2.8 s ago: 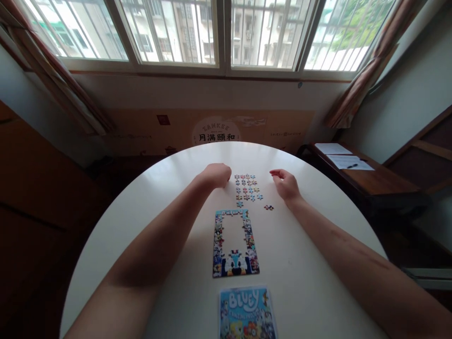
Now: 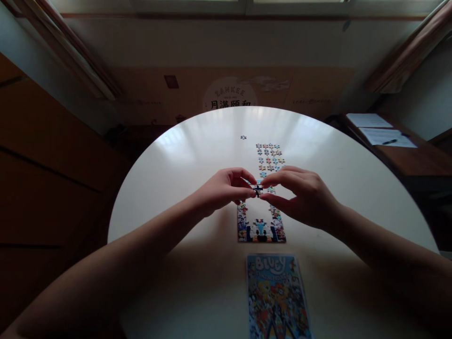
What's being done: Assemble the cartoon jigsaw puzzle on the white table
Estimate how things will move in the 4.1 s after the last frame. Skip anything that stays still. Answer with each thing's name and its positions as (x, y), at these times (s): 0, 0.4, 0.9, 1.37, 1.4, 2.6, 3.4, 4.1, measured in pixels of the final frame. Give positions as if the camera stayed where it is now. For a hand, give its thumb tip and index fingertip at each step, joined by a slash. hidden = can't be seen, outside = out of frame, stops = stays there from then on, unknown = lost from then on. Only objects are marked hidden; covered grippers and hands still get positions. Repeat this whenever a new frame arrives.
dark blue jigsaw piece: (258, 190) (260, 198) (261, 202) (259, 202) (259, 202) (260, 188) (261, 186) (267, 193)
left hand: (258, 195)/(255, 185) (259, 204)/(259, 194) (260, 209)/(258, 199) (259, 209)/(253, 199) (259, 208)/(253, 199) (261, 193)/(255, 189) (264, 194)/(257, 191) (262, 199)/(258, 201)
right hand: (263, 195)/(262, 189) (267, 207)/(267, 207) (267, 217)/(267, 212) (270, 208)/(266, 204) (270, 207)/(267, 203) (267, 190)/(266, 188) (267, 192)/(260, 191) (277, 199)/(272, 201)

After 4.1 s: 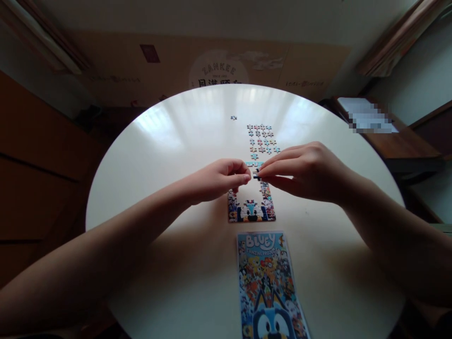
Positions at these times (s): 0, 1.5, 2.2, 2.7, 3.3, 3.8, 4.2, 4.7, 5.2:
dark blue jigsaw piece: (257, 175) (257, 204) hidden hidden (257, 204) stops
left hand: (251, 182)/(247, 184) (245, 202)/(249, 207) (238, 198)/(257, 204) (238, 200)/(248, 206) (240, 178)/(254, 177) (219, 153)/(216, 141) (220, 145)/(215, 134) (227, 118)/(230, 116) (228, 126)/(228, 124)
right hand: (266, 180)/(261, 183) (273, 202)/(265, 214) (289, 139)/(280, 139) (295, 134)/(288, 134) (296, 132)/(290, 132) (296, 132)/(289, 132) (295, 132)/(288, 131) (297, 129)/(290, 129) (302, 129)/(296, 127)

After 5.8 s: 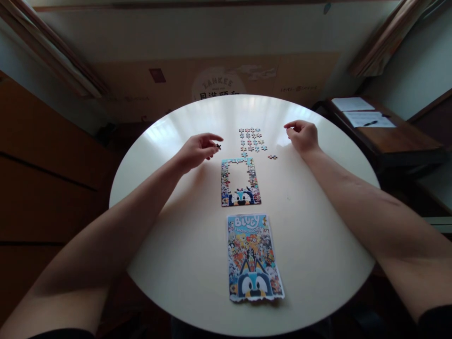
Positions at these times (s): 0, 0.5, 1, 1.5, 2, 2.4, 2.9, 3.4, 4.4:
dark blue and white jigsaw piece: (218, 147) (223, 167) (225, 179) (231, 190) (233, 192) (232, 191) (233, 192) stops
left hand: (218, 153)/(221, 146) (223, 167)/(226, 165) (227, 177)/(231, 176) (228, 187)/(236, 190) (229, 187)/(236, 189) (230, 187)/(236, 188) (229, 187)/(234, 188) (230, 189)/(230, 192) (229, 179)/(222, 183)
right hand: (288, 132)/(284, 130) (284, 134)/(279, 133) (251, 179)/(245, 185) (247, 195)/(245, 200) (247, 197)/(248, 202) stops

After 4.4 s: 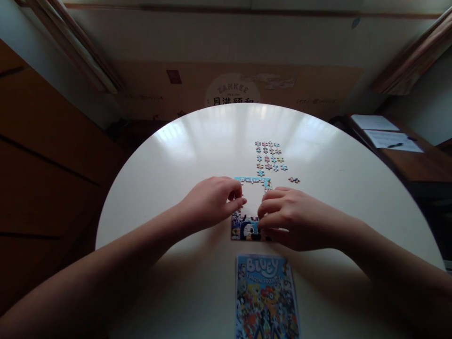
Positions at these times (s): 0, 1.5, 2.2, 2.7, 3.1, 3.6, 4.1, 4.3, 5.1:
multicoloured jigsaw piece with dark stripe: (294, 180) hidden (293, 178) (294, 180) (297, 187) (259, 214) (255, 208) (253, 205) (243, 214)
left hand: (244, 202)/(236, 205) (249, 201)/(232, 203) (245, 181)/(231, 188) (245, 185)/(234, 189) (247, 189)/(235, 193) (253, 211)/(250, 216) (253, 208)/(250, 214) (252, 205)/(247, 212) (235, 209)/(233, 210)
right hand: (265, 232)/(268, 236) (289, 185)/(295, 188) (299, 182)/(298, 181) (298, 184)/(301, 185) (300, 191)/(303, 190) (263, 218)/(265, 217) (257, 213)/(257, 211) (257, 212)/(255, 210) (251, 219)/(246, 220)

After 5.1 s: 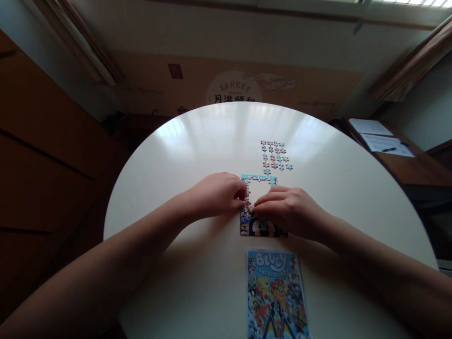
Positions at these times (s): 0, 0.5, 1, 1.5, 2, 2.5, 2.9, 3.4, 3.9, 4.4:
left hand: (243, 205)/(241, 207) (250, 207)/(242, 204) (254, 202)/(242, 204) (251, 206)/(240, 205) (247, 196)/(234, 199) (243, 180)/(229, 183) (241, 173)/(233, 178) (229, 164)/(227, 166) (214, 162)/(216, 160) (213, 161)/(219, 162)
right hand: (260, 215)/(254, 216) (265, 214)/(253, 216) (275, 206)/(259, 211) (274, 208)/(260, 214) (313, 163)/(301, 161) (306, 162)/(299, 149) (306, 159)/(301, 148) (307, 157)/(304, 145) (305, 158)/(299, 145) (299, 156)/(291, 145)

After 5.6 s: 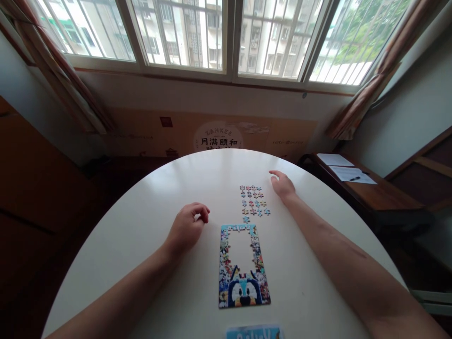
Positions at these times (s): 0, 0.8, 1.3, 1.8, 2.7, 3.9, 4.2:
colourful jigsaw piece: (242, 187) (242, 187) (242, 189) (229, 212) (239, 217) (242, 266) (242, 268)
left hand: (201, 221)/(204, 225) (201, 221)/(203, 227) (200, 222)/(204, 227) (201, 222)/(205, 227) (204, 219)/(211, 219) (234, 265)/(239, 235) (234, 266)/(238, 234)
right hand: (274, 178)/(269, 173) (264, 182)/(254, 180) (246, 192)/(241, 190) (234, 205)/(230, 208) (235, 223)/(241, 216) (245, 268)/(241, 270) (243, 269)/(241, 272)

